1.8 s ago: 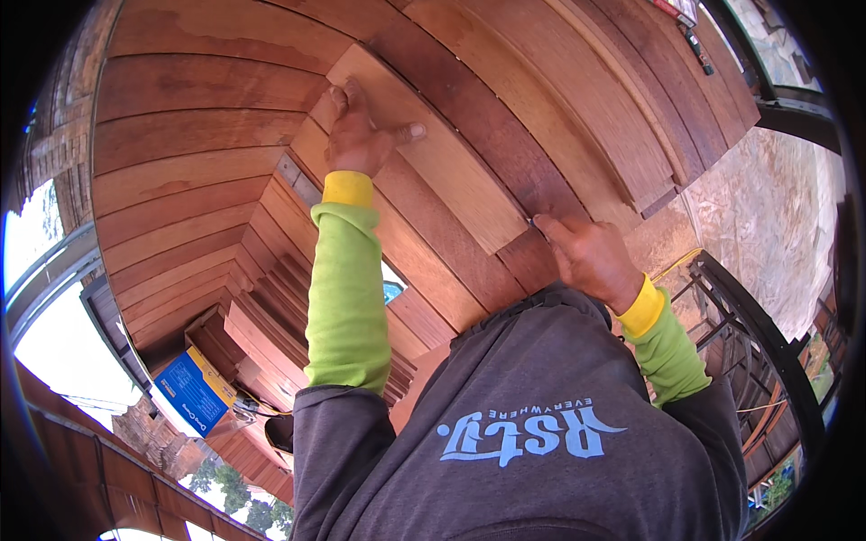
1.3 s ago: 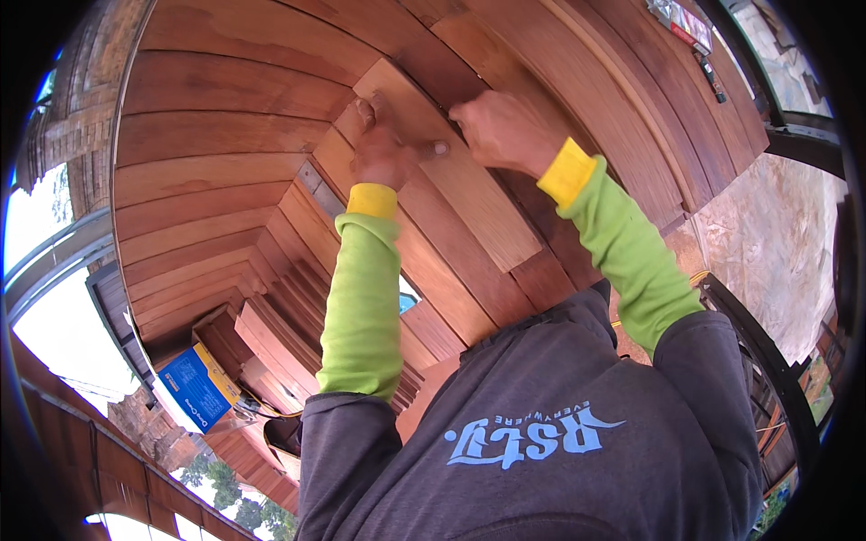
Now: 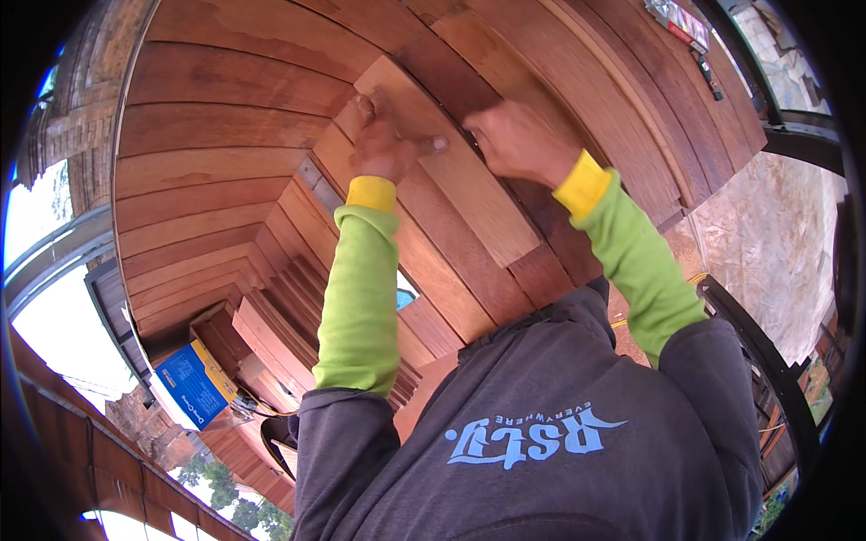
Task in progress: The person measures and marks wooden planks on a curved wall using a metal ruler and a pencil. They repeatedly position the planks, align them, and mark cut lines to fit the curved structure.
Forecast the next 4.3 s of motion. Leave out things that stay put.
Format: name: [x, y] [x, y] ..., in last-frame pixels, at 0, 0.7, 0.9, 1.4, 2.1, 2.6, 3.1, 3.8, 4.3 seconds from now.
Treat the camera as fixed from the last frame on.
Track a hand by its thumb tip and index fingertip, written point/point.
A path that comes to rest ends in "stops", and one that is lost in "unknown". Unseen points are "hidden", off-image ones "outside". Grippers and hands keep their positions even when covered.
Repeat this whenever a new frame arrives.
blue pencil: [468, 133] [520, 197] [574, 281] [581, 188] [587, 189] [587, 188] [593, 174] stops
light tan wooden plank: [451, 165] [451, 165] [451, 165] [455, 174] [416, 227] stops
reddish-brown wooden plank: hidden hidden hidden hidden [451, 134] [453, 140] [435, 156] [291, 383] [289, 373]
left hand: [437, 142]/[370, 90] [442, 140]/[374, 86] [441, 135]/[372, 86] [445, 112]/[385, 103] [543, 195]/[471, 163] [517, 205]/[431, 176] [485, 233]/[405, 218] [339, 400]/[308, 404] [334, 395]/[305, 396]
right hand: [484, 136]/[477, 132] [546, 219]/[537, 206] [591, 301]/[582, 280] [590, 201]/[587, 184] [596, 202]/[594, 185] [596, 202]/[594, 183] [600, 187]/[599, 169] stops

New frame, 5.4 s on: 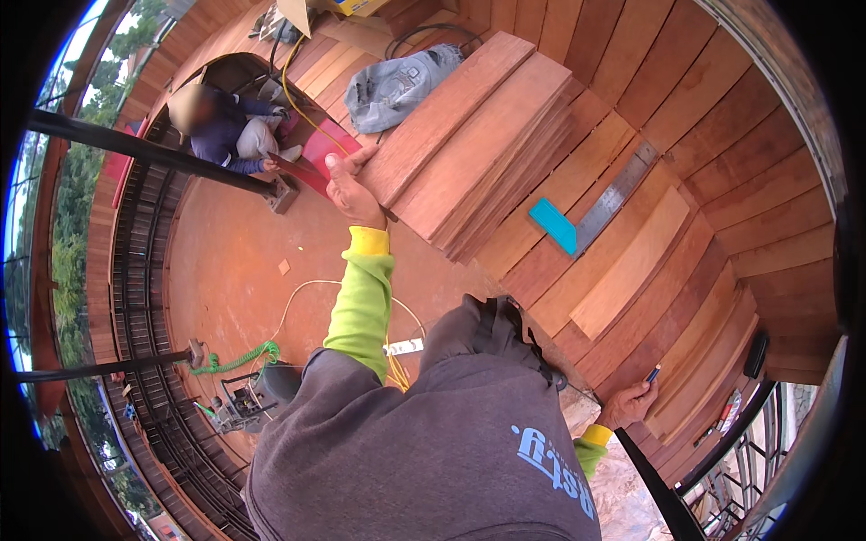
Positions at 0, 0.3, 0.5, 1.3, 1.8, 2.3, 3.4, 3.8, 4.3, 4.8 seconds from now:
blue pencil: [652, 376] [652, 377] [652, 377] [656, 380] [647, 379] [646, 371] [645, 356] [648, 353] [645, 347] [646, 339]
left hand: [327, 157]/[370, 148] [320, 163]/[367, 149] [316, 176]/[355, 164] [430, 265]/[431, 272] [482, 310]/[470, 305] [561, 300]/[570, 289] [600, 270]/[598, 261] [597, 270]/[599, 259] [587, 255]/[587, 245] [591, 244]/[584, 235]
right hand: [648, 382]/[653, 379] [648, 384]/[654, 380] [648, 384]/[653, 380] [651, 386]/[658, 382] [643, 386]/[651, 381] [639, 378]/[647, 375] [632, 361]/[646, 361] [637, 360]/[644, 360] [634, 353]/[641, 352] [638, 348]/[643, 342]

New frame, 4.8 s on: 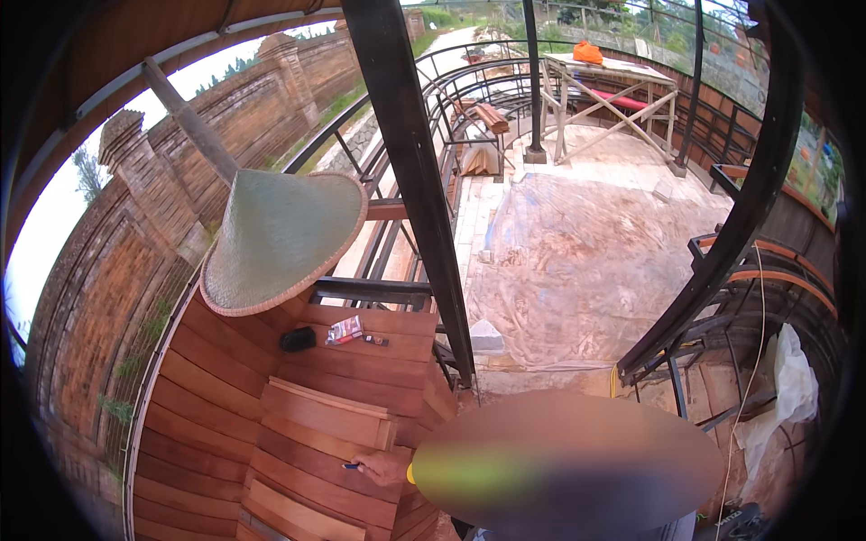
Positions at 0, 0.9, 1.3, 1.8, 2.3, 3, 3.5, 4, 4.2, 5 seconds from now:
blue pencil: [350, 467] [350, 477] [354, 477] [363, 453] [360, 452] [359, 446] [370, 448] [597, 118] [517, 217] [347, 456]
left hand: [321, 540]/outside outside [325, 540]/outside [331, 527]/[330, 530] [327, 523]/[331, 530] [325, 522]/[330, 530] [327, 523]/[329, 528] [322, 534]/[324, 537] [327, 539]/[330, 540] [323, 523]/[329, 531]
right hand: [360, 469]/[355, 465] [362, 479]/[347, 473] [364, 479]/[348, 472] [371, 455]/[360, 450] [362, 456]/[353, 448] [364, 448]/[358, 441] [370, 454]/[366, 452] [597, 103]/[591, 107] [517, 198]/[501, 206] [350, 464]/[345, 460]

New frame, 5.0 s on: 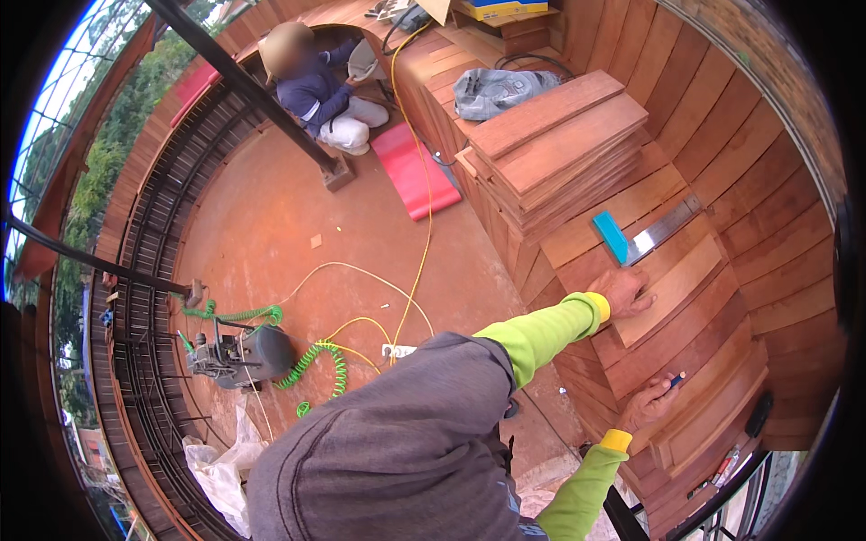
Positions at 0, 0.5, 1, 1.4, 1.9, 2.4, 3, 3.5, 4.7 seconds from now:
blue pencil: [674, 383] [676, 376] [675, 373] [673, 374] [672, 372] [675, 369] [680, 365] [673, 360] [678, 372]
left hand: [651, 298]/[637, 290] [651, 302]/[635, 292] [652, 303]/[637, 292] [650, 303]/[636, 291] [649, 304]/[635, 291] [645, 299]/[632, 297] [519, 335]/[521, 357] [464, 358]/[463, 362] [471, 355]/[464, 358]
right hand: [668, 381]/[672, 373] [670, 377]/[671, 371] [669, 375]/[668, 369] [670, 374]/[680, 362] [668, 370]/[677, 360] [670, 369]/[675, 362] [672, 367]/[673, 360] [667, 363]/[667, 356] [673, 375]/[683, 366]

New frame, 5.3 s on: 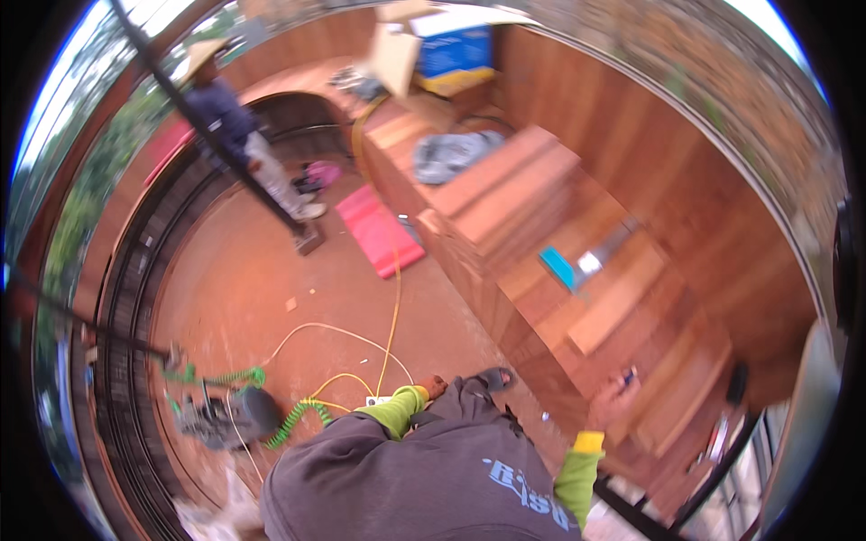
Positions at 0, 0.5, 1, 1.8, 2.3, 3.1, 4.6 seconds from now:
blue pencil: [629, 377] [601, 458] [640, 468] [667, 455] [663, 452] [665, 452] [658, 450]
reddish-brown wooden plank: [683, 395] [683, 395] [683, 395] [683, 395] [683, 385] [683, 382] [641, 347]
left hand: [446, 384]/[443, 384] [448, 378]/[446, 376] [475, 383]/[473, 377] [617, 422]/[610, 412] [646, 409]/[629, 397] [660, 413]/[668, 373] [622, 380]/[612, 343]
right hand: [619, 379]/[623, 370] [601, 449]/[612, 444] [643, 461]/[647, 458] [669, 447]/[668, 445] [668, 446]/[664, 446] stops

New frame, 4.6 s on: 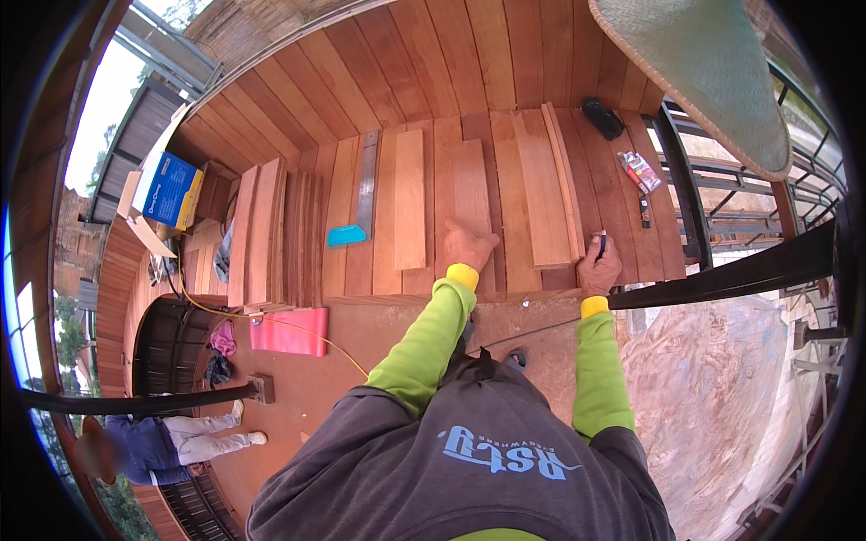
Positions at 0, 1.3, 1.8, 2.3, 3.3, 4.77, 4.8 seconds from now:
blue pencil: [602, 245] [613, 246] [623, 247] [636, 249] [625, 277] [498, 261] [498, 261]
metal square ruler with teal handle: [365, 197] [365, 197] [365, 197] [373, 182] [395, 228] [392, 246] [392, 247]
reddish-brown wooden plank: [471, 203] [456, 170] [448, 179] stops
left hand: [497, 238]/[457, 223] [484, 192]/[455, 184] [466, 184]/[437, 171] [392, 202]/[373, 202] [417, 220]/[405, 230] [448, 272]/[451, 244] [449, 272]/[451, 244]
right hand: [598, 237]/[596, 238] [607, 239]/[606, 240] [616, 241]/[615, 241] [628, 242]/[626, 244] [615, 265]/[606, 260] [488, 259]/[489, 270] [488, 258]/[489, 270]

